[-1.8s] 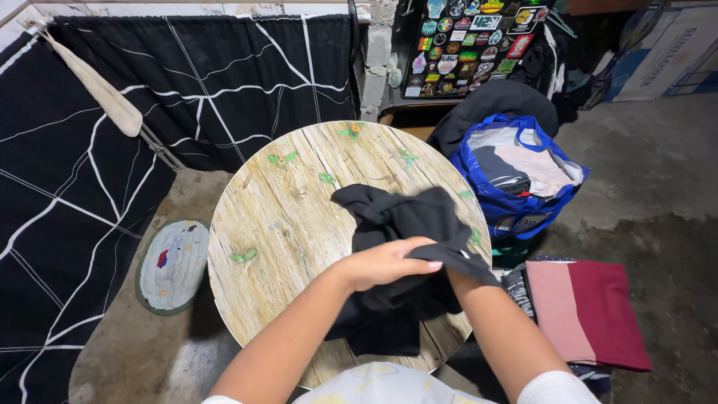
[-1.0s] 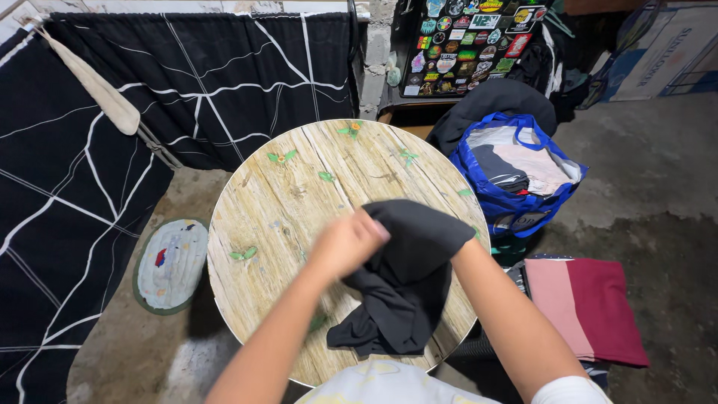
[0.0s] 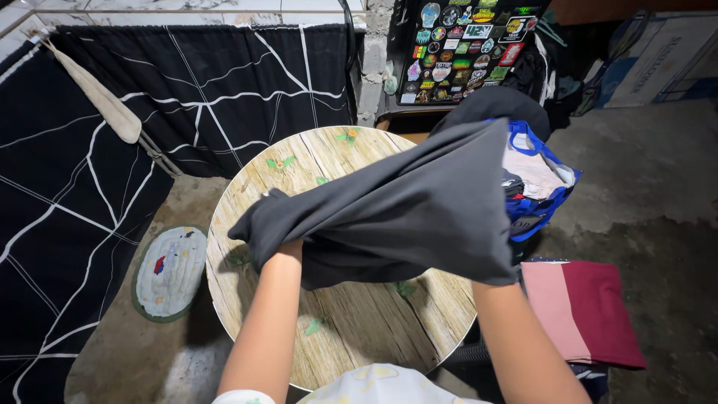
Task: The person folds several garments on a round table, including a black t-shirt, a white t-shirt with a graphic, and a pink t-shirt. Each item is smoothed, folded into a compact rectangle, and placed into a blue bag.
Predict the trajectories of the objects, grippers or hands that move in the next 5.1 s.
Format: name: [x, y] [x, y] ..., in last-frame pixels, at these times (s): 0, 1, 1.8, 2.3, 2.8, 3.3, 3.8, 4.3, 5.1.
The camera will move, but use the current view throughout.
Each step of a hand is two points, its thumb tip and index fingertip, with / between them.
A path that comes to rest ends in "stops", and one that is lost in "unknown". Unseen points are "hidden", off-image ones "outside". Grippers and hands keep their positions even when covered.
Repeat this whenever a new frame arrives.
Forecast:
black t-shirt: [393, 213] [382, 232] [366, 262] [386, 260] [423, 248] [390, 252] [366, 226] [374, 228] [380, 220]
left hand: [290, 195]/[296, 188] [296, 187]/[307, 177] [257, 185]/[257, 171] [263, 205]/[262, 192] [338, 258]/[352, 249] [190, 223]/[205, 216] [212, 190]/[197, 174] [300, 309]/[313, 285] [357, 286]/[357, 268]
right hand: [448, 191]/[453, 174] [417, 227]/[431, 211] [462, 247]/[449, 222] [532, 264]/[481, 220] [509, 200]/[517, 150] [627, 205]/[616, 201] [493, 187]/[500, 157] [386, 314]/[394, 309] [381, 286]/[386, 287]

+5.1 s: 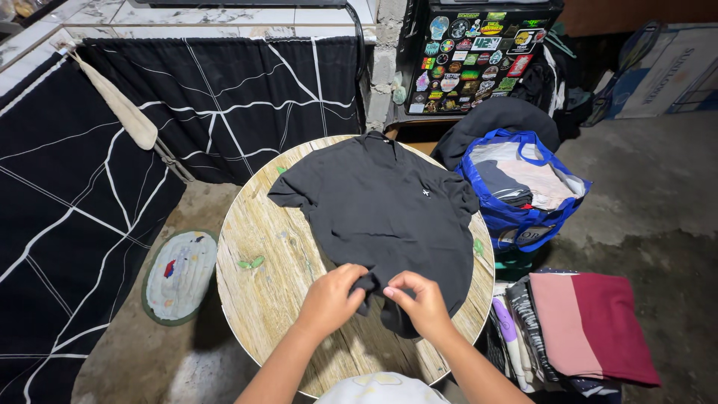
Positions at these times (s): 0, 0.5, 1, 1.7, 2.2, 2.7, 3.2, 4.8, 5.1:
black t-shirt: [387, 224] [387, 222] [386, 226] [386, 224] [379, 232] [380, 222] [379, 222] [311, 209] [336, 211]
left hand: [363, 289]/[364, 271] [374, 295]/[378, 277] [372, 284]/[357, 271] [274, 261]/[282, 245] [231, 243]/[242, 224] [224, 262]/[239, 249] [249, 268]/[262, 263] outside [481, 168]/[486, 130]
right hand: [387, 290]/[392, 291] [391, 271]/[389, 272] [403, 275]/[391, 262] [505, 247]/[503, 241] [468, 277]/[479, 243] [532, 270]/[524, 260] [519, 286]/[505, 275] [473, 262]/[471, 259] [464, 292]/[451, 286]

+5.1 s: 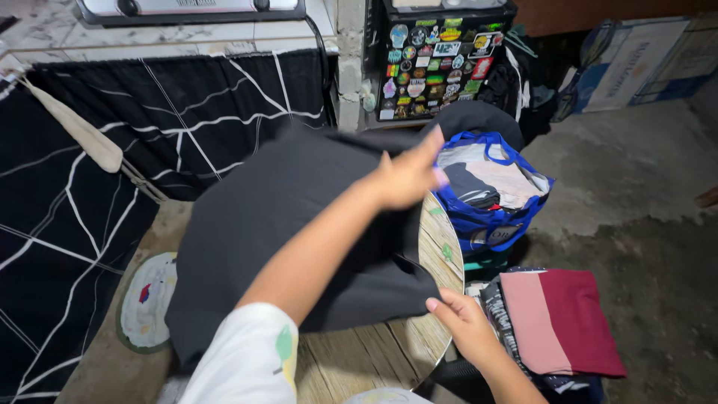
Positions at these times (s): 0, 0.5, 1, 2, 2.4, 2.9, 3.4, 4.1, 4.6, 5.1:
black t-shirt: [297, 230] [330, 236] [327, 279] [340, 242] [331, 239] [323, 228] [352, 226] [329, 185] [341, 249] [342, 261]
left hand: [437, 178]/[441, 140] [278, 297]/[288, 273] [186, 365]/[194, 354] [222, 269]/[212, 266] [200, 242]/[203, 240] [151, 222]/[152, 217] [61, 154]/[69, 155] [160, 203]/[157, 191] [205, 310]/[205, 303] [200, 337]/[191, 328]
right hand: [430, 303]/[418, 297] [493, 285]/[476, 274] [473, 353]/[473, 357] [438, 288]/[449, 282] [468, 263]/[467, 264] [500, 240]/[498, 244] [602, 140]/[603, 149] [526, 193]/[531, 200] [481, 307]/[480, 300] [483, 323]/[481, 311]

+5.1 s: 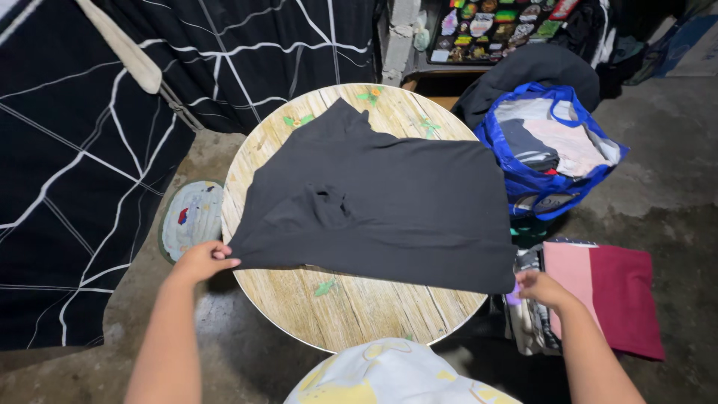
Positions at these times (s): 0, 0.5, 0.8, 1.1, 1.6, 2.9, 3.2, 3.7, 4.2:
black t-shirt: [376, 208] [366, 195] [365, 189] [364, 193] [363, 193] [367, 199] [363, 200] [364, 208] [368, 206]
left hand: [237, 261]/[228, 251] [323, 259]/[323, 236] [330, 272]/[327, 241] [328, 276]/[329, 245] [327, 266]/[326, 244] [283, 206]/[285, 206] [277, 235]/[276, 225] [269, 268]/[291, 248] [273, 226]/[274, 214]
right hand: [513, 285]/[512, 274] [344, 208]/[337, 196] [312, 213]/[323, 195] [311, 205]/[313, 202] [349, 172]/[346, 163] [358, 237]/[345, 229] [342, 263]/[333, 242] [336, 273]/[319, 253] [404, 211]/[403, 201]

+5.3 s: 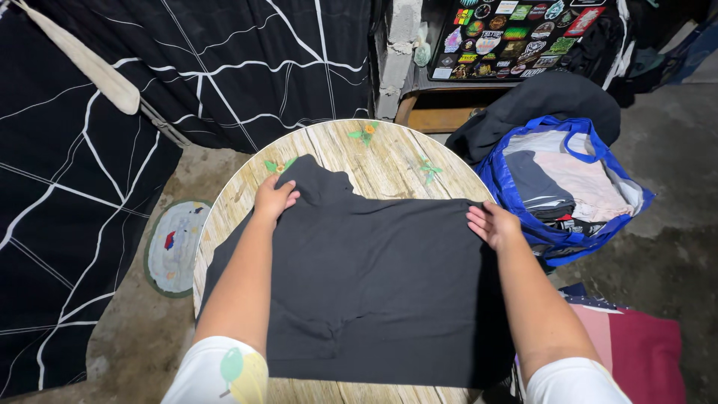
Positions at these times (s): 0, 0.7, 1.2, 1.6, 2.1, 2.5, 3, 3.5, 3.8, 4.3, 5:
black t-shirt: [365, 286] [365, 319] [360, 337] [364, 332] [362, 329] [356, 333] [354, 336] [354, 339] [356, 337] [351, 340] [363, 317]
left hand: [293, 183]/[288, 179] [248, 320]/[245, 310] [223, 355]/[224, 354] [231, 265]/[212, 279] [212, 274]/[195, 268] [256, 361]/[247, 343] [243, 331]/[250, 307] [263, 317]/[245, 303] [261, 315]/[253, 314] [251, 326]/[245, 324] [212, 299]/[202, 283]
right hand: [485, 203]/[481, 204] [510, 304]/[506, 283] [519, 328]/[511, 317] [500, 293]/[501, 294] [506, 292]/[515, 282] [503, 309]/[526, 298] [497, 335]/[519, 336] [402, 324]/[404, 315] [331, 311]/[336, 304] [355, 306]/[358, 307] [499, 339]/[518, 345]

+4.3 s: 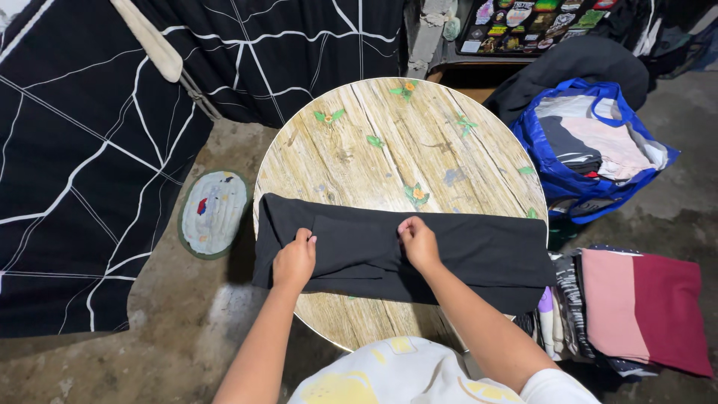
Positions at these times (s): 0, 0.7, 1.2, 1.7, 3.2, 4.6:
black t-shirt: [402, 254] [398, 255] [397, 256] [347, 249] [356, 230] [373, 241]
left hand: [314, 237]/[307, 238] [277, 216]/[268, 202] [321, 218]/[308, 200] [360, 249]/[366, 242] [299, 189]/[348, 190] [346, 203]/[335, 202]
right hand: [403, 228]/[405, 230] [528, 268]/[544, 276] [522, 258]/[520, 237] [414, 273]/[407, 234] [379, 291]/[347, 259] [401, 253]/[402, 244]

